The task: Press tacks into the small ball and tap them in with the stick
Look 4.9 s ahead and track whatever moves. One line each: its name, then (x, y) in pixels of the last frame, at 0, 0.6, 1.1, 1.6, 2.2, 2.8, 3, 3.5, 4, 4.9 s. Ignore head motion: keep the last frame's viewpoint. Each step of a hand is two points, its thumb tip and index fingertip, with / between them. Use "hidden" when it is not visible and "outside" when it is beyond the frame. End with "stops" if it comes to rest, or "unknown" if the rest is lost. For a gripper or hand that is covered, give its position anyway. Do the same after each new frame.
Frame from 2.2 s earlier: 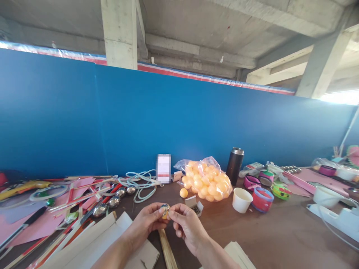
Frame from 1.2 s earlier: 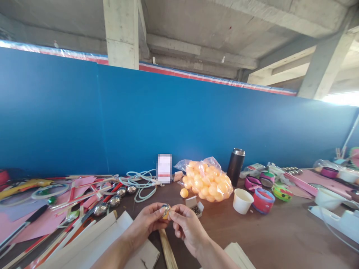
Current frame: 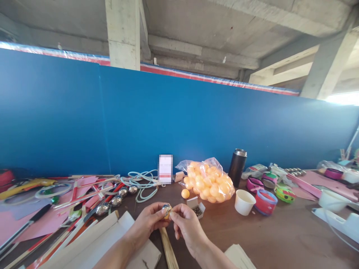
small orange ball studded with metal tacks: (167, 211) (166, 211) (159, 200) (160, 203) (150, 196) (146, 195) (146, 196) (149, 197) stops
small hammer with wooden stick handle: (168, 247) (168, 247) (168, 247) (168, 247) (168, 247) (171, 232) (173, 216) stops
left hand: (166, 209)/(171, 207) (166, 208)/(171, 206) (157, 199)/(160, 197) (158, 201)/(163, 198) (151, 195)/(151, 192) (146, 194)/(146, 191) (146, 194)/(146, 193) (149, 195)/(149, 194) stops
right hand: (171, 211)/(173, 214) (170, 208)/(173, 213) (169, 217)/(165, 217) (172, 223)/(163, 202) (168, 235)/(169, 224) (169, 236)/(168, 235) (169, 223)/(168, 220) (173, 227)/(170, 219) (174, 226)/(172, 220) (174, 222)/(171, 221)

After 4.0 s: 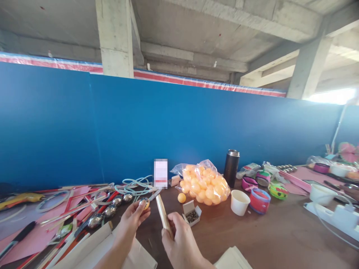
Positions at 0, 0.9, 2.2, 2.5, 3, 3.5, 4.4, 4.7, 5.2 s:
small hammer with wooden stick handle: (165, 221) (165, 221) (164, 226) (163, 230) (163, 238) (162, 238) (165, 241) stops
right hand: (170, 232)/(167, 226) (169, 228)/(167, 227) (168, 231)/(166, 229) (167, 236)/(164, 234) (165, 239)/(165, 240) (165, 237)/(166, 239) (194, 213)/(192, 215) stops

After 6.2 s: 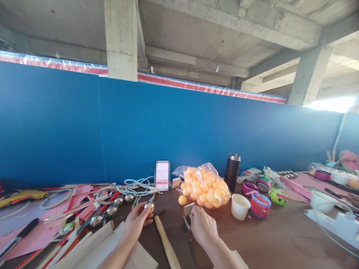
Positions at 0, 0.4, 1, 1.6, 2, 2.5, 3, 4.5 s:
small orange ball studded with metal tacks: (149, 208) (150, 208) (152, 209) (153, 210) (154, 210) (154, 210) (154, 210) (165, 217)
left hand: (150, 204)/(149, 203) (150, 204)/(149, 203) (154, 206)/(153, 205) (154, 207)/(154, 205) (156, 208)/(156, 206) (157, 208)/(157, 207) (156, 208)/(156, 206) (164, 214)/(168, 212)
right hand: (194, 214)/(193, 215) (194, 216)/(193, 218) (194, 215)/(193, 215) (193, 216)/(193, 218) (193, 216)/(192, 219) (193, 216)/(192, 219) (195, 211)/(192, 213) (175, 218)/(174, 216)

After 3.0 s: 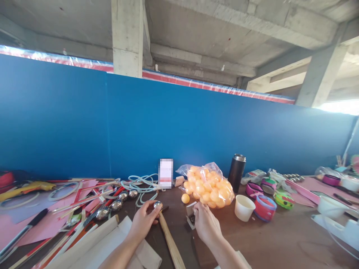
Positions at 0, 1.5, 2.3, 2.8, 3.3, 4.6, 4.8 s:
small orange ball studded with metal tacks: (158, 207) (169, 214) (168, 213) (168, 214) (168, 214) (170, 217) (170, 217)
left hand: (160, 205)/(159, 203) (168, 211)/(172, 209) (167, 210)/(171, 209) (168, 211)/(171, 210) (168, 211)/(171, 210) (170, 214)/(174, 212) (170, 215)/(174, 212)
right hand: (198, 210)/(195, 212) (178, 216)/(178, 213) (178, 213)/(177, 214) (180, 211)/(179, 215) (180, 209)/(180, 215) (174, 215)/(175, 219) (174, 216)/(175, 219)

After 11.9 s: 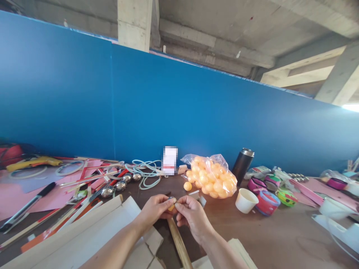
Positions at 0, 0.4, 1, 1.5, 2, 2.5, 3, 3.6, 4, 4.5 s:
small orange ball studded with metal tacks: (172, 205) (172, 207) (172, 207) (163, 191) (152, 185) stops
small hammer with wooden stick handle: (177, 238) (177, 238) (177, 238) (177, 238) (178, 198) (176, 201) (181, 198) (181, 198) (177, 202) (180, 197)
left hand: (175, 198)/(175, 205) (175, 200)/(174, 206) (176, 201)/(175, 206) (163, 189)/(164, 189) (151, 184)/(152, 183) stops
right hand: (176, 202)/(178, 205) (176, 204)/(178, 207) (175, 204)/(178, 204) (177, 247)/(181, 234) (176, 222)/(175, 215) (178, 226)/(176, 217) (180, 226)/(176, 216) (181, 225)/(178, 217) (180, 225)/(178, 219) (181, 220)/(180, 217)

